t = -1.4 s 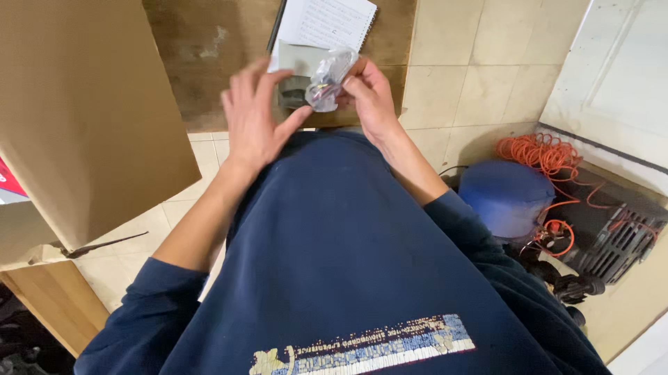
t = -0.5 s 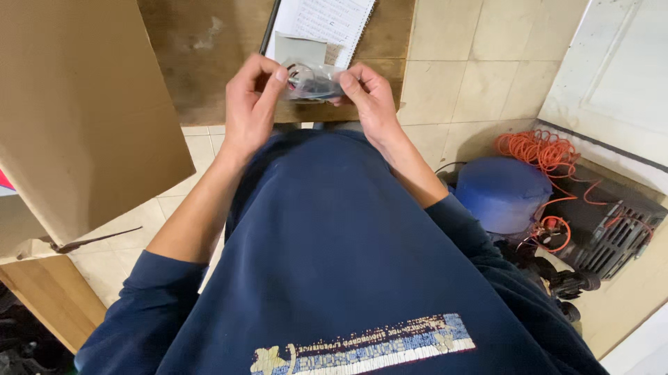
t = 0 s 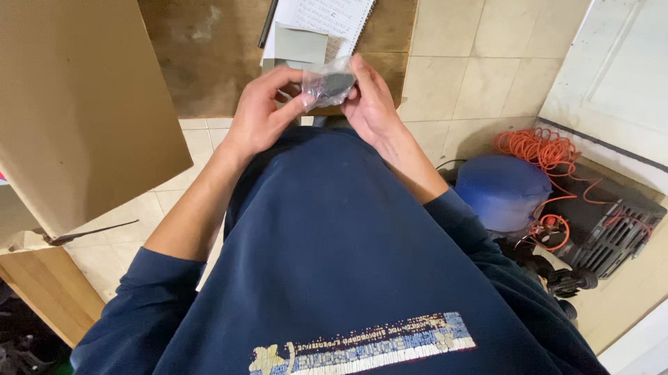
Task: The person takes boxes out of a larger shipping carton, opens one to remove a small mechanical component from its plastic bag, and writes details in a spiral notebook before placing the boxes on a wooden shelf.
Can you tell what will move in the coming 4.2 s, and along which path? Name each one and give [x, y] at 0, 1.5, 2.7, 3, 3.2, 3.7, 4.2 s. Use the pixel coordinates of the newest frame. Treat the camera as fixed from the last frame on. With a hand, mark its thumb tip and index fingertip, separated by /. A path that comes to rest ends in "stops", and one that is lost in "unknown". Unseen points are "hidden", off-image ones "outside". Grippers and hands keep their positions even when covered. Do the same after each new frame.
small black turn signal with wires: [334, 84] [322, 92] [361, 66] [360, 64] [369, 55] [375, 54] [375, 56]
small clear plastic bag: [326, 83] [353, 27] stops
left hand: [312, 95]/[315, 78] [308, 94]/[295, 104] [299, 89]/[302, 81] [295, 82]/[288, 93] [280, 77]/[287, 92] [265, 66]/[269, 86] [262, 65]/[268, 56]
right hand: [357, 59]/[349, 78] [331, 73]/[323, 85] [367, 63]/[368, 53] [367, 62]/[370, 52] [375, 57]/[379, 47] [383, 56]/[389, 47] [385, 58]/[390, 43]

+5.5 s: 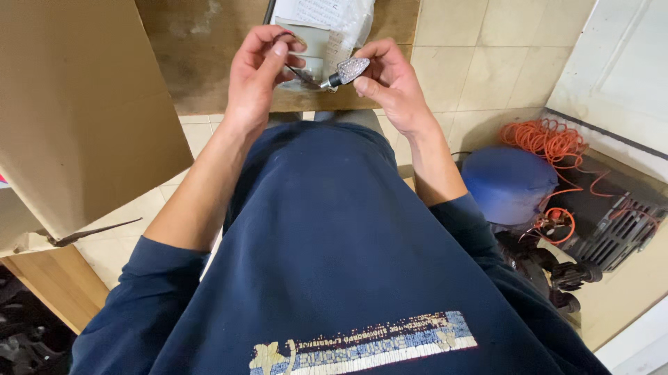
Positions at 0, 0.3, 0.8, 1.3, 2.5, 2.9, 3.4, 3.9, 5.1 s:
small black turn signal with wires: [347, 72] [353, 68] [346, 58] [355, 59] [345, 67] [346, 65] [352, 62] [352, 69] [347, 92]
left hand: [286, 44]/[289, 41] [301, 45]/[307, 51] [325, 72]/[342, 56] [336, 86]/[320, 81] [317, 61]/[301, 53] [328, 66]/[316, 63] [315, 70]/[326, 66] [336, 76]/[329, 74] [343, 76]/[341, 69]
right hand: [355, 81]/[360, 61] [358, 74]/[355, 51] [350, 48]/[359, 60] [375, 48]/[336, 58] [337, 77]/[362, 69] [334, 70]/[346, 54] [341, 68]/[350, 49] [343, 80]/[354, 53] [340, 87]/[343, 67]

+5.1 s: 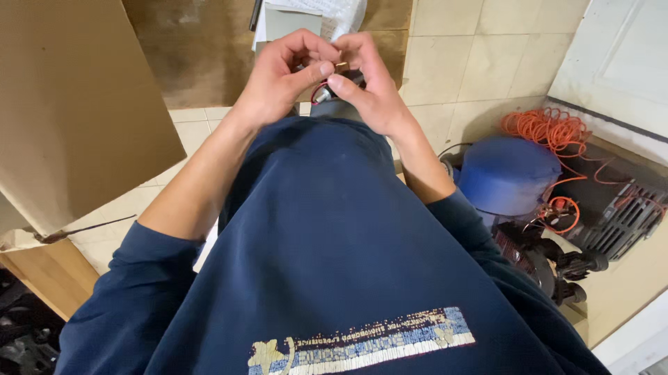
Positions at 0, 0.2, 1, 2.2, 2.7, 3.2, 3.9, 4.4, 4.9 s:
small black turn signal with wires: [339, 83] [352, 74] [319, 71] [337, 75] [345, 65] [371, 33] [347, 55] [348, 40] [333, 58]
small clear plastic bag: [349, 16] [349, 16] [349, 16] [349, 16] [349, 16] [329, 13] [296, 63] [310, 38] [312, 40]
left hand: [334, 67]/[332, 59] [330, 60]/[344, 55] [313, 60]/[317, 38] [327, 76]/[332, 57] [317, 60]/[328, 15] [307, 14]/[304, 16] [312, 34]/[319, 52] [333, 31]/[325, 28] [341, 31]/[335, 32]
right hand: [331, 78]/[335, 57] [333, 67]/[335, 51] [328, 59]/[323, 53] [345, 57]/[322, 65] [347, 60]/[341, 65] [375, 24]/[366, 26] [331, 56]/[343, 47] [340, 45]/[351, 34] [341, 61]/[351, 42]

